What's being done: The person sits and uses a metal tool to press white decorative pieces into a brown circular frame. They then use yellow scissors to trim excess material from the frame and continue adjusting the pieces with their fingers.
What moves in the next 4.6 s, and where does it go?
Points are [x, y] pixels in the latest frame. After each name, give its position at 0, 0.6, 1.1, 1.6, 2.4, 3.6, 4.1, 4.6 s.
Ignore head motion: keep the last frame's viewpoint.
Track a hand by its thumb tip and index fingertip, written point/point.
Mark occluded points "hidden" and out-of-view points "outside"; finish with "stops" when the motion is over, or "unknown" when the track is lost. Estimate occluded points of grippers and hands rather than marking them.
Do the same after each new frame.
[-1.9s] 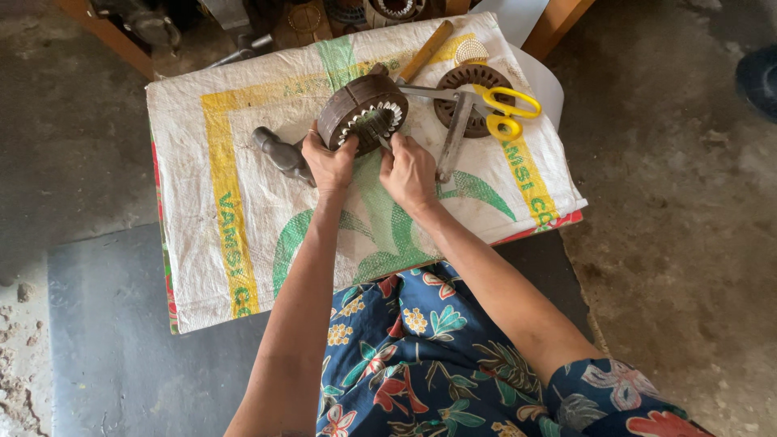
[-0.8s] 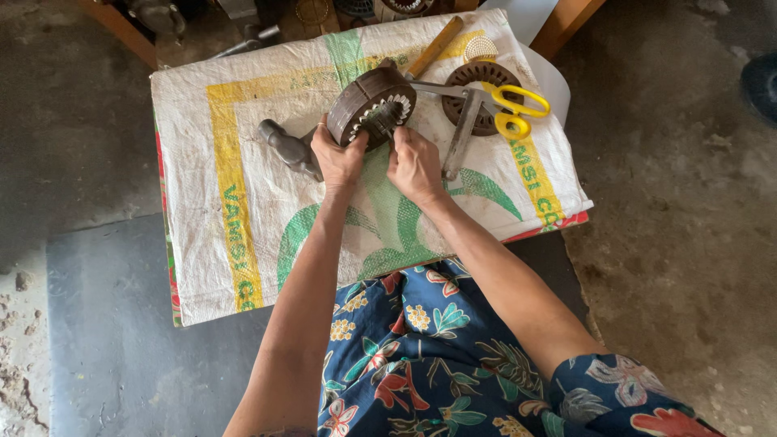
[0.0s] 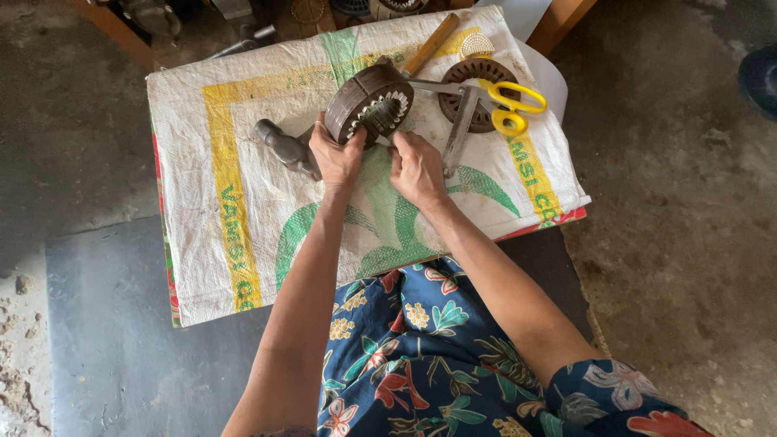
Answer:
left hand: [360, 128]/[331, 109] [359, 127]/[338, 112] [360, 126]/[331, 109] [358, 128]/[340, 113] [359, 128]/[343, 112] stops
right hand: [395, 149]/[396, 148] [393, 148]/[395, 144] [391, 146]/[395, 140] [390, 144]/[392, 140] [392, 143]/[391, 142] [388, 144]/[390, 133] [402, 149]/[397, 149] [398, 152]/[393, 142]

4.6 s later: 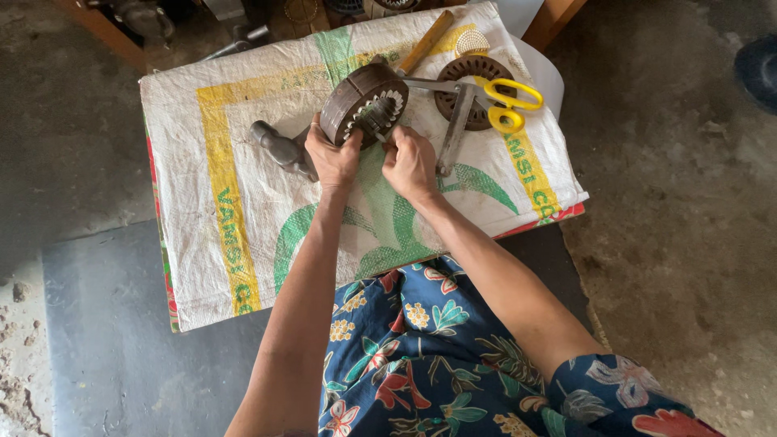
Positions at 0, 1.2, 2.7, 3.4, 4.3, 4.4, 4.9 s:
left hand: [356, 130]/[342, 114] [356, 130]/[336, 112] [361, 131]/[342, 112] [375, 48]/[358, 95] [374, 56]/[341, 78] [374, 59]/[353, 84] [377, 60]/[347, 85]
right hand: [394, 153]/[390, 143] [387, 149]/[395, 139] [389, 151]/[388, 135] [383, 145]/[390, 146] [391, 142]/[393, 144] [390, 142]/[393, 146] [380, 145]/[390, 144]

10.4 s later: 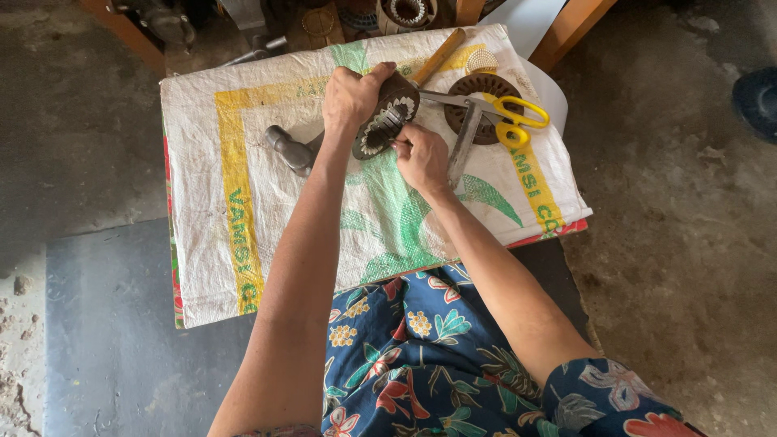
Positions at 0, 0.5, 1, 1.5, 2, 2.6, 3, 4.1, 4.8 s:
left hand: [389, 65]/[357, 88] [385, 65]/[359, 90] [388, 66]/[356, 87] [386, 65]/[359, 91] [388, 65]/[360, 91] [382, 67]/[358, 93] [384, 68]/[369, 99] [385, 70]/[366, 97] [380, 69]/[354, 88]

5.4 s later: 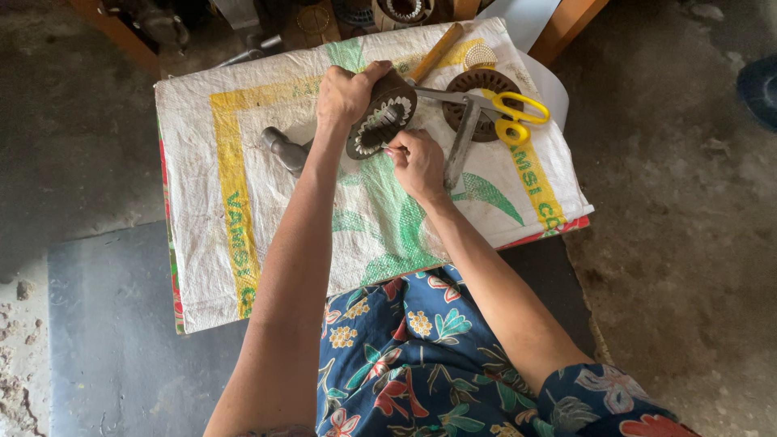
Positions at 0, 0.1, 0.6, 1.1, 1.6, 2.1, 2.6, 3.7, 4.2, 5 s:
left hand: [383, 65]/[363, 93] [387, 63]/[356, 84] [389, 63]/[355, 84] [387, 63]/[355, 84] [384, 63]/[354, 86] [383, 62]/[352, 84] [382, 64]/[360, 91] [375, 72]/[378, 84] [373, 73]/[381, 72] [372, 77]/[380, 80]

